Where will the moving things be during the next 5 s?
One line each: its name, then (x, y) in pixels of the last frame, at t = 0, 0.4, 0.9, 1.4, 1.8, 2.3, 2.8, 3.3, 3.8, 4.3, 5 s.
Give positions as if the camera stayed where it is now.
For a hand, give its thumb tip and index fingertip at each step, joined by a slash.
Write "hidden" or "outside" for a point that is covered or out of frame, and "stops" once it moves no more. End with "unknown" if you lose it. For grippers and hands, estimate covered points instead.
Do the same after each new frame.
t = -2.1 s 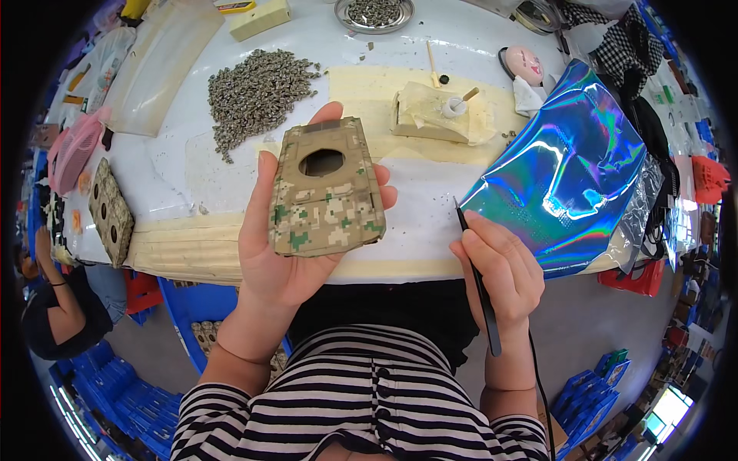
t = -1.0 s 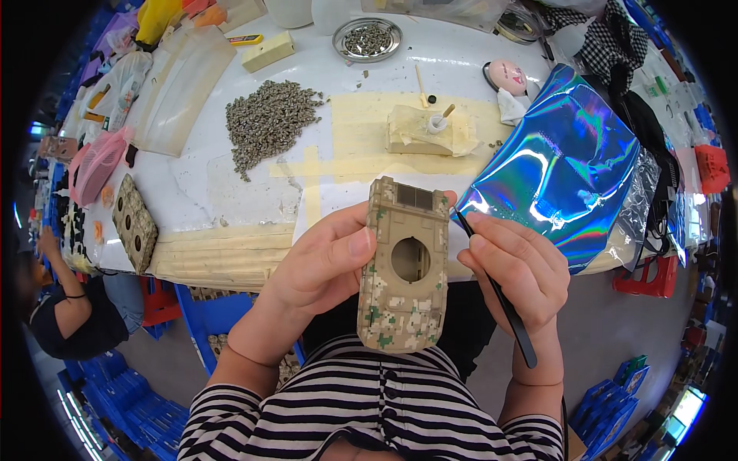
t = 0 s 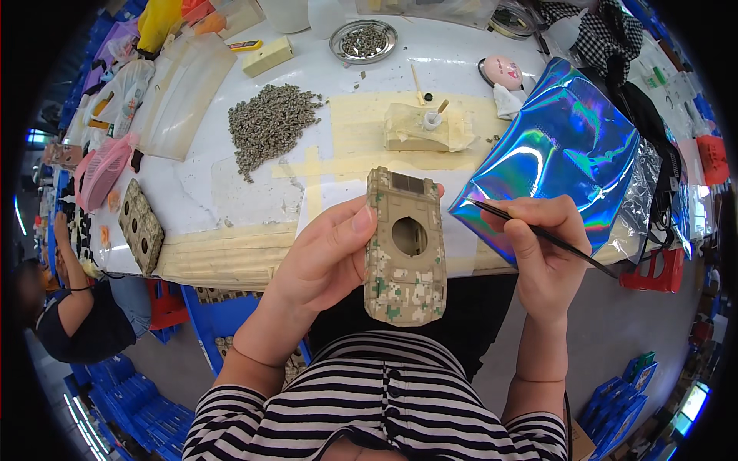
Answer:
camouflage toy tank hull: (406, 245) (405, 243) (400, 224) (401, 218) stops
black tweezers: (544, 235) (548, 231) (529, 226) (524, 215) (523, 217) (523, 220) (526, 221) stops
left hand: (362, 203)/(417, 186) (358, 192)/(419, 176) (350, 173)/(423, 168) stops
right hand: (503, 223)/(509, 213) (510, 227)/(515, 219) (500, 233)/(499, 222) (489, 218)/(488, 213) (486, 218)/(489, 211) (483, 227)/(478, 216) (479, 229)/(477, 218) (481, 231)/(481, 219) (485, 231)/(481, 220) (483, 234)/(490, 217) (479, 233)/(480, 220)

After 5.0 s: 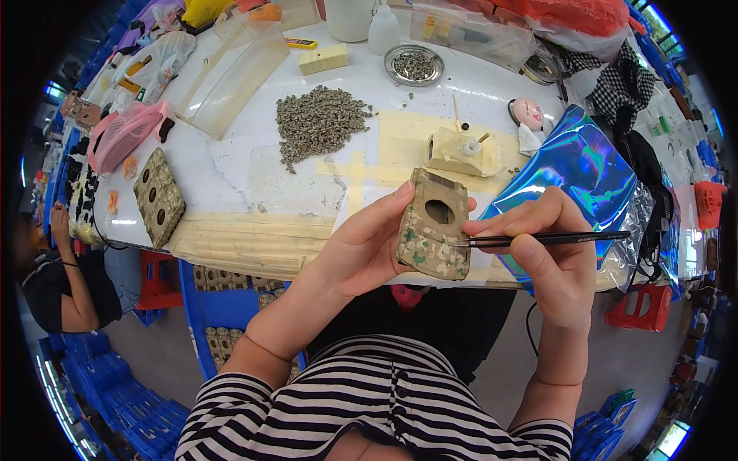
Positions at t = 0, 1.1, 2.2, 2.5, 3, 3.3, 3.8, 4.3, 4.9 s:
camouflage toy tank hull: (435, 224) (434, 222) (431, 221) (430, 221) (411, 217) (412, 218) (414, 228) (423, 240) (417, 237)
black tweezers: (545, 239) (545, 239) (542, 238) (568, 217) (521, 176) (518, 168) (543, 250) (507, 242) (518, 244)
right hand: (511, 240)/(511, 232) (509, 240)/(510, 232) (511, 237)/(510, 233) (563, 214)/(550, 197) (497, 144)/(504, 134) (493, 137)/(502, 131) (510, 221)/(523, 218) (476, 220)/(489, 223) (487, 220)/(503, 224)

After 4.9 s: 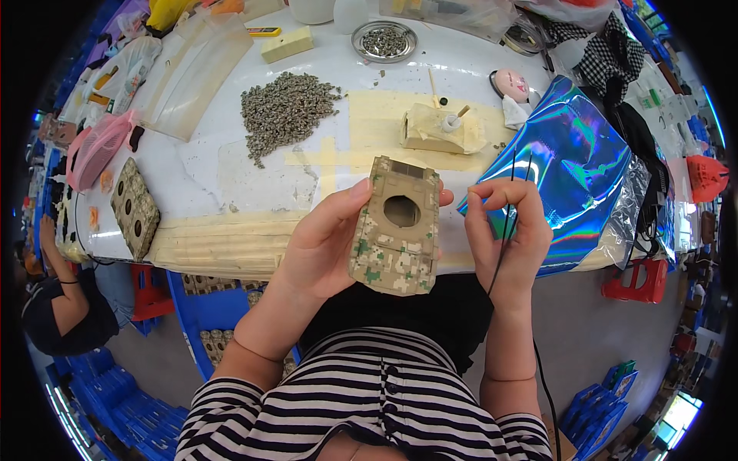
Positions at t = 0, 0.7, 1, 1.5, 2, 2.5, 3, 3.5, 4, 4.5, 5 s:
camouflage toy tank hull: (397, 226) (403, 257) (387, 249) (348, 230) (359, 228) (413, 249) (429, 245) (512, 237) (515, 232) stops
black tweezers: (509, 226) (489, 222) (495, 219) (601, 248) (612, 263) (590, 258) (576, 276) (560, 264) (560, 257) stops
left hand: (358, 173)/(425, 173) (372, 214)/(425, 210) (354, 204)/(411, 191) (276, 180)/(385, 159) (283, 166)/(387, 151) (343, 182)/(430, 178) (374, 173)/(439, 183) (503, 194)/(500, 189) (510, 189)/(494, 196) stops
right hand: (474, 201)/(491, 205) (462, 215)/(471, 208) (469, 207)/(479, 201) (620, 238)/(588, 217) (637, 271)/(618, 213) (597, 254)/(600, 210) (576, 286)/(578, 232) (529, 242)/(547, 220) (529, 237)/(545, 216) (532, 233)/(544, 216) (535, 232)/(546, 215)

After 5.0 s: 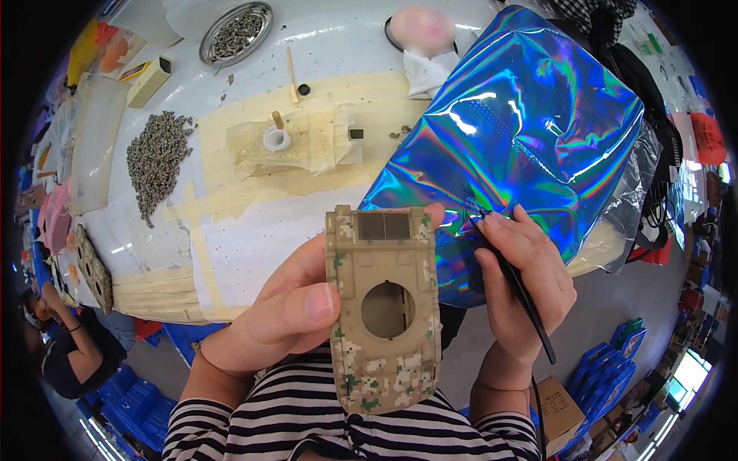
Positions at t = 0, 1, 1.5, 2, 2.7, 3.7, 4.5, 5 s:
camouflage toy tank hull: (384, 308) (170, 239) (144, 251) (143, 241) (133, 266) stops
black tweezers: (517, 284) (527, 328) (589, 338) (639, 328) (589, 374) (441, 388) (444, 371) (453, 313)
blue holographic sticker sheet: (509, 150) (506, 162) (564, 138) (604, 136) (576, 164) (439, 235) (406, 249) (406, 230)
left hand: (325, 282)/(409, 210) (125, 264)/(147, 210) (118, 269)/(116, 238) (121, 258)/(118, 237) (187, 369)/(242, 282) (338, 342)/(347, 280) (332, 343)/(328, 299) (316, 326)/(298, 263)
right hand: (479, 248)/(493, 227) (510, 293)/(521, 315) (605, 281)/(610, 272) (650, 276)/(647, 265) (607, 323)/(611, 309) (427, 358)/(422, 369) (408, 402)/(438, 292) (400, 289)/(401, 273)

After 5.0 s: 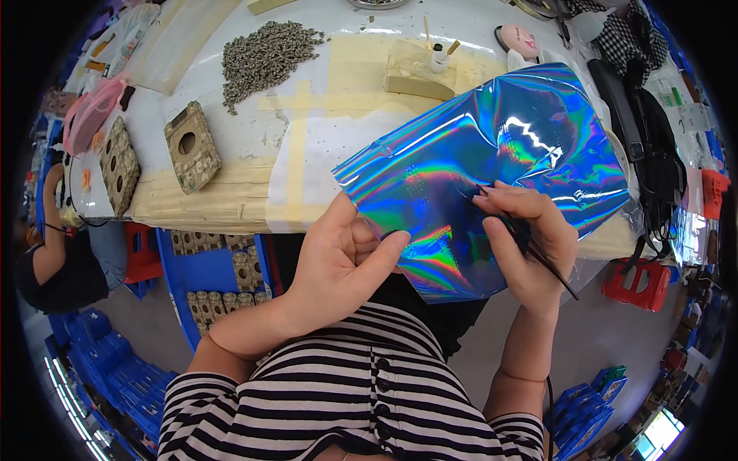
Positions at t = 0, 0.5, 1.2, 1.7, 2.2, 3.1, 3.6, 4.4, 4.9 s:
black tweezers: (528, 240) (516, 240) (510, 244) (532, 234) (574, 247) (588, 232) (577, 233) stops
blue holographic sticker sheet: (484, 179) (478, 179) (478, 181) (480, 177) (547, 178) (540, 191) (530, 186) stops
left hand: (399, 241)/(395, 177) (396, 248)/(393, 187) (399, 248)/(397, 191) (409, 258)/(406, 194) (461, 277)/(504, 231) (473, 225)/(462, 198) (471, 211)/(455, 179) (470, 210)/(450, 170) (464, 206)/(456, 173)
right hand: (482, 219)/(491, 198) (481, 221)/(488, 199) (473, 218)/(481, 201) (501, 217)/(504, 195) (594, 261)/(543, 211) (560, 222)/(574, 202) (540, 218)/(556, 211) stops

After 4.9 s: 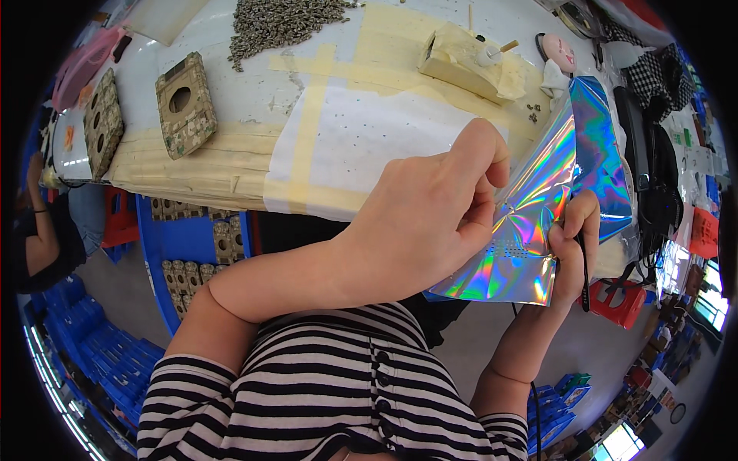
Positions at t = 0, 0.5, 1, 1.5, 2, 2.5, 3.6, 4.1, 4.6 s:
black tweezers: (582, 251) (582, 253) (568, 244) (549, 251) (544, 236) (540, 238) (558, 235) (574, 291) (554, 260)
blue holographic sticker sheet: (548, 199) (550, 199) (553, 192) (531, 186) (518, 183) (518, 183) (516, 182) (561, 207) (562, 194)
left hand: (483, 209)/(484, 175) (500, 296)/(498, 173) (466, 275)/(491, 160) (454, 221)/(464, 188) (444, 215)/(454, 184) (446, 214)/(454, 197) (448, 212)/(453, 188) (465, 250)/(506, 235) (481, 254)/(502, 241)
right hand: (549, 234)/(568, 229) (550, 234)/(568, 227) (612, 284)/(543, 225) (524, 254)/(529, 197) (503, 219)/(512, 189) (498, 215)/(508, 187) (530, 215)/(527, 190) (537, 292)/(563, 241) (507, 244)/(532, 231)

